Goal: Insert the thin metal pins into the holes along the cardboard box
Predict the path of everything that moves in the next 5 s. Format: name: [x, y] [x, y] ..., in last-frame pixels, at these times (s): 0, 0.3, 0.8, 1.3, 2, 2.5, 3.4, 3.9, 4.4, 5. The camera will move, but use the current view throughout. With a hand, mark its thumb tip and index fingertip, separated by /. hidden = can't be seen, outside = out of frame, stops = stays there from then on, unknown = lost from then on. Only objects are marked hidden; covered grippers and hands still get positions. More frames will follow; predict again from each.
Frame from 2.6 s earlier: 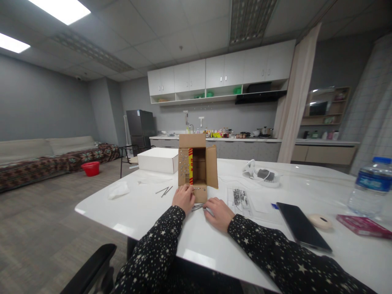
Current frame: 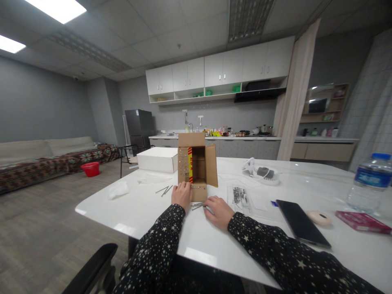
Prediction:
thin metal pin: hidden hidden hidden hidden [203, 202] [203, 202] [197, 191] hidden hidden hidden
left hand: [190, 189]/[191, 187] [189, 186]/[191, 185] [198, 193]/[200, 193] [198, 200]/[201, 200] [200, 202]/[202, 203] [199, 203]/[202, 203] [196, 196]/[199, 193] [194, 196]/[198, 189] stops

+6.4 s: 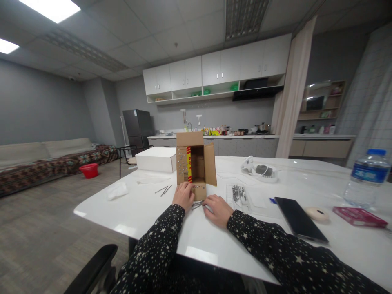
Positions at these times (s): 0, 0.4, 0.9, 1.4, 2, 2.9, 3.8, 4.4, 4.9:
left hand: [191, 193]/[195, 187] [191, 191]/[195, 187] [194, 189]/[195, 186] [194, 188]/[194, 185] [193, 188]/[194, 185] [193, 188]/[194, 185] [192, 188]/[192, 187] [191, 184]/[192, 183] [200, 190]/[202, 189]

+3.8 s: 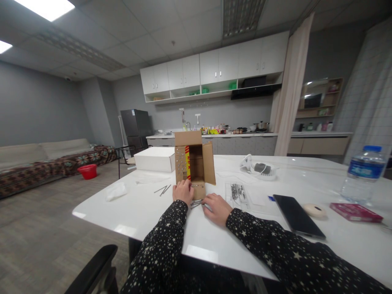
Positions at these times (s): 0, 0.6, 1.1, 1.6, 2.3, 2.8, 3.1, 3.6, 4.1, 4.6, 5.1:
thin metal pin: hidden hidden hidden hidden hidden [200, 196] [198, 190] [194, 187] hidden hidden hidden
left hand: [191, 187]/[191, 186] [190, 183]/[191, 182] [199, 189]/[200, 189] [201, 194]/[203, 193] [199, 196]/[200, 195] [199, 197]/[199, 196] [198, 192]/[198, 191] [194, 190]/[195, 185] stops

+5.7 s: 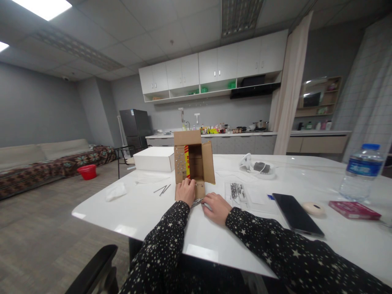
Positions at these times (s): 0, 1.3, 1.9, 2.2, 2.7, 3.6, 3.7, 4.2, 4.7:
thin metal pin: hidden hidden hidden hidden hidden hidden hidden [199, 194] [195, 186]
left hand: [191, 188]/[195, 185] [191, 185]/[190, 185] [190, 183]/[188, 185] [188, 180]/[187, 184] [201, 188]/[199, 191] [202, 194]/[200, 197] [202, 195]/[199, 198] [200, 194]/[199, 197] [195, 189]/[196, 184]

